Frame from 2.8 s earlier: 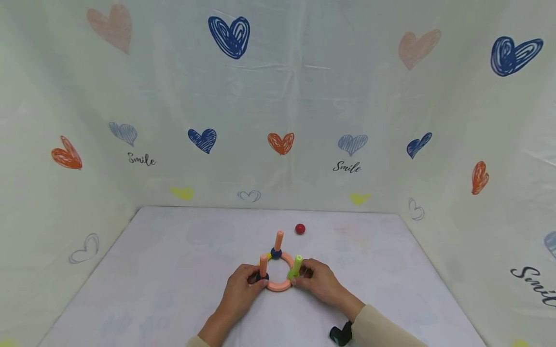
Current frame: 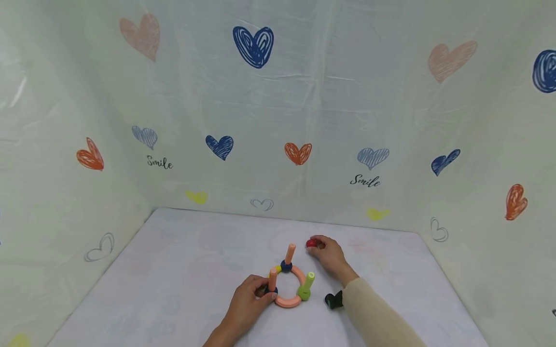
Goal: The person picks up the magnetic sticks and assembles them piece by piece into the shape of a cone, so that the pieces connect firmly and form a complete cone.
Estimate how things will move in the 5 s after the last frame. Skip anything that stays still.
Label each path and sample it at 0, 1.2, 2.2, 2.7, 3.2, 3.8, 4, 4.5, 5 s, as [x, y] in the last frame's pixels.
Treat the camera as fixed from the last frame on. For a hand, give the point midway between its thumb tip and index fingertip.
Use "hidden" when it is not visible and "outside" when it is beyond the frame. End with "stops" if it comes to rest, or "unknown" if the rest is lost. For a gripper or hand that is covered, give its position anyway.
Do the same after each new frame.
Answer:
red magnetic ball: [310, 244] [297, 237] [295, 244] [291, 251] stops
straight orange magnetic stick: [273, 280] [273, 280] [273, 280] [278, 275] [280, 274] stops
left hand: [272, 293] [272, 293] [273, 291] [274, 289] [275, 288] [275, 285] [277, 281] [280, 276] [280, 275]
right hand: [308, 247] [293, 239] [291, 248] [286, 253] [284, 257] [284, 257] [285, 257] [294, 251] [313, 275]

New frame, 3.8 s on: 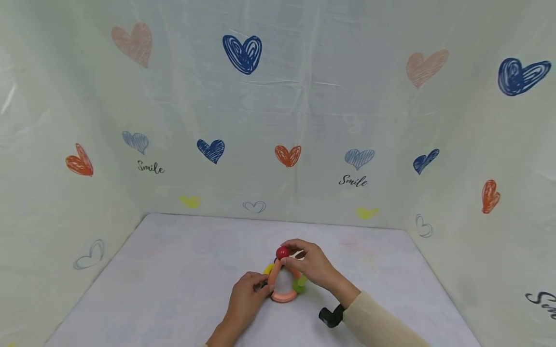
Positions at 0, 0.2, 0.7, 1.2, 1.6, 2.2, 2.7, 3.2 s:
lime green magnetic stick: [301, 280] [301, 280] [301, 280] [305, 276] [302, 274] [294, 271] stops
left hand: [268, 285] [270, 281] [273, 276] [273, 274] [280, 252] [285, 256] [285, 258] [270, 286]
right hand: [277, 257] [277, 257] [286, 251] [305, 274] [299, 276] [290, 275] [288, 274] [294, 286]

